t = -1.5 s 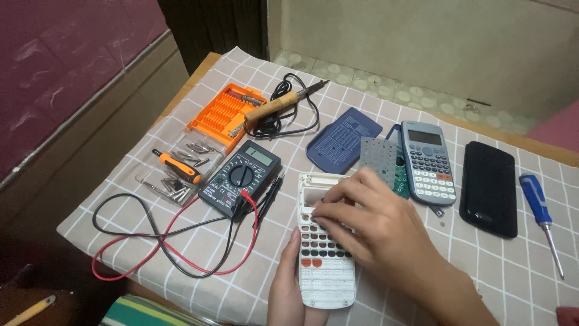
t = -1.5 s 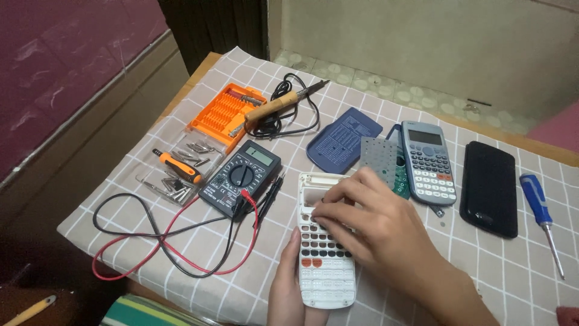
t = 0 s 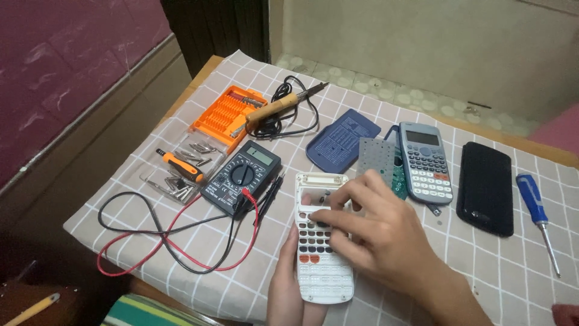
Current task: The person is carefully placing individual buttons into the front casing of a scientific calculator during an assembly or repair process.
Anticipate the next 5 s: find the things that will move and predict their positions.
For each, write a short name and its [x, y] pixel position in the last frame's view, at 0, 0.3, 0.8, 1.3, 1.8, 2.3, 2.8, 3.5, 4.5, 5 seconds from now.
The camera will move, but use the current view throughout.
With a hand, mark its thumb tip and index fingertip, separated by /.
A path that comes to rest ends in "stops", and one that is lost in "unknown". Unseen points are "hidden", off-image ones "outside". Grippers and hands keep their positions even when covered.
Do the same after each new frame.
white calculator front casing: [323, 239] [323, 240] [324, 241] [313, 239] [283, 232] [325, 235] [335, 236] [334, 238] [331, 237] [330, 236]
small blue-grey calculator button: [310, 216] [312, 218] [312, 217] [298, 219] [269, 213] [310, 214] [323, 215] hidden hidden [316, 214]
small oval grey calculator button: hidden hidden hidden hidden [326, 192] [352, 177] [355, 188] [314, 210] [314, 211] [308, 214]
left hand: [296, 227]/[310, 197] [296, 227]/[311, 195] [295, 228]/[315, 199] [281, 232]/[320, 211] [251, 227]/[265, 195] [295, 224]/[312, 194] [308, 223]/[325, 196] [310, 221]/[329, 194] [307, 224]/[318, 192] [302, 223]/[316, 193]
right hand: [330, 224]/[316, 213] [328, 227]/[315, 216] [333, 224]/[314, 212] [367, 194]/[350, 177] [329, 200]/[324, 188] [359, 189]/[353, 175] [359, 196]/[354, 187] [314, 210]/[322, 205] [324, 217]/[319, 211] [408, 155]/[396, 151]

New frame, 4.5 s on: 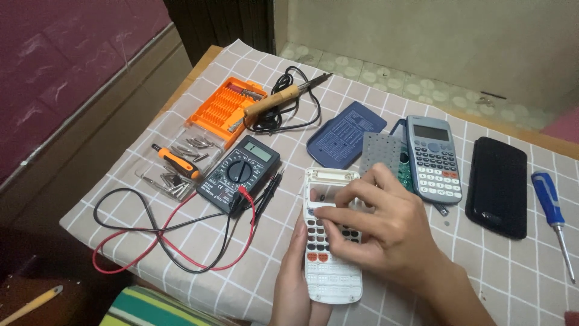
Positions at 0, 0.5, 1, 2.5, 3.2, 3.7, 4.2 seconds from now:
right hand: [322, 219]/[317, 212] [413, 153]/[400, 148] [446, 141]/[431, 138] [468, 145]/[450, 139] [457, 148]/[441, 140] [399, 292]/[372, 267] [362, 308]/[343, 281]

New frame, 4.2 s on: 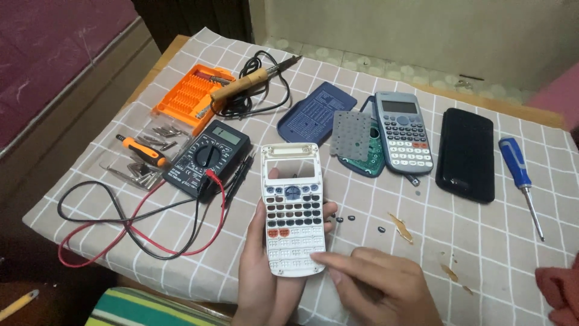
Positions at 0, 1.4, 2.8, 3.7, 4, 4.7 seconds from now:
right hand: [334, 276]/[314, 252] [366, 215]/[361, 181] [431, 171]/[411, 160] [428, 163]/[410, 152] [427, 158]/[411, 147] [422, 144]/[405, 135]

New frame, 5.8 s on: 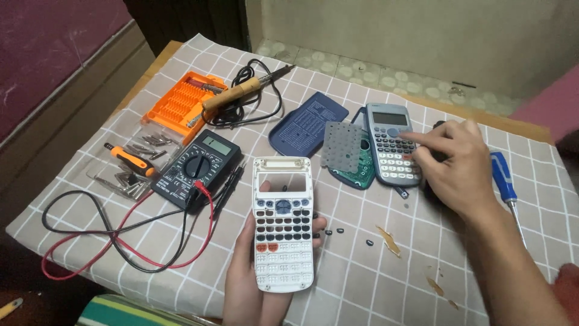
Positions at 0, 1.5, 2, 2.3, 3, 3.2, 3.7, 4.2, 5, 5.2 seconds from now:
white calculator front casing: [283, 224] [277, 224] [245, 214] [238, 218] [272, 228] [292, 228] [297, 226] stops
small black calculator button: hidden hidden hidden hidden [327, 209] [345, 192] [319, 222] [318, 226] [311, 230] [305, 231]
left hand: [254, 215]/[273, 182] [246, 216]/[264, 183] [213, 209]/[231, 176] [206, 213]/[224, 179] [239, 222]/[261, 187] [258, 220]/[277, 184] [266, 219]/[281, 184] stops
right hand: [420, 144]/[402, 134] [407, 150]/[394, 138] [384, 158]/[384, 151] [342, 191]/[345, 190] [334, 209]/[328, 201] [351, 199]/[348, 185] [326, 234]/[318, 220] [317, 240]/[319, 221] [313, 241]/[313, 227] [307, 243]/[308, 226]

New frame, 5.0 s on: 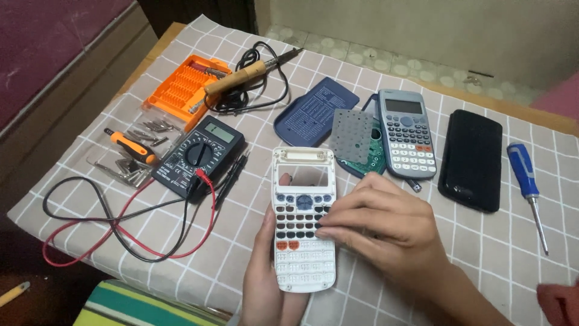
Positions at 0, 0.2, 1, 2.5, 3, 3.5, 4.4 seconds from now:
white calculator front casing: [305, 219] [306, 219] [307, 220] [222, 203] [233, 206] [295, 217] [302, 218]
small black calculator button: hidden hidden hidden [328, 219] [327, 218] [350, 202] [321, 215]
left hand: [272, 211]/[290, 173] [272, 212]/[290, 174] [274, 212]/[293, 176] [188, 201]/[205, 162] [198, 205]/[212, 165] [262, 210]/[277, 172] [270, 210]/[285, 173]
right hand: [320, 236]/[320, 222] [313, 238]/[315, 220] [320, 241]/[313, 225] [332, 226]/[323, 216] [329, 228]/[323, 219] [354, 211]/[350, 197] [328, 222]/[324, 215]

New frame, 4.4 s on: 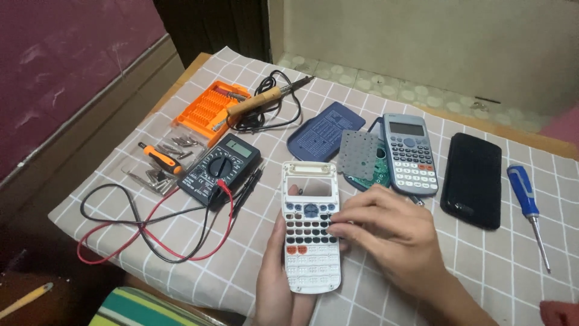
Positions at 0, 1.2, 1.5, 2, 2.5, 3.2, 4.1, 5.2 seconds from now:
white calculator front casing: [311, 227] [311, 229] [311, 230] [311, 231] [310, 231] [307, 233] [301, 232] [243, 205]
small black calculator button: [329, 223] [318, 227] [315, 226] hidden hidden hidden hidden hidden
left hand: [283, 218]/[297, 186] [282, 220]/[297, 189] [281, 220]/[298, 187] [281, 224]/[297, 191] [280, 222]/[296, 188] [277, 224]/[293, 188] [271, 224]/[290, 189] [216, 202]/[230, 170]
right hand: [335, 229]/[332, 223] [328, 235]/[320, 220] [331, 229]/[316, 220] [351, 221]/[333, 214] [436, 163]/[418, 152] [430, 168]/[414, 153] [426, 170]/[415, 153] [386, 177]/[379, 169]

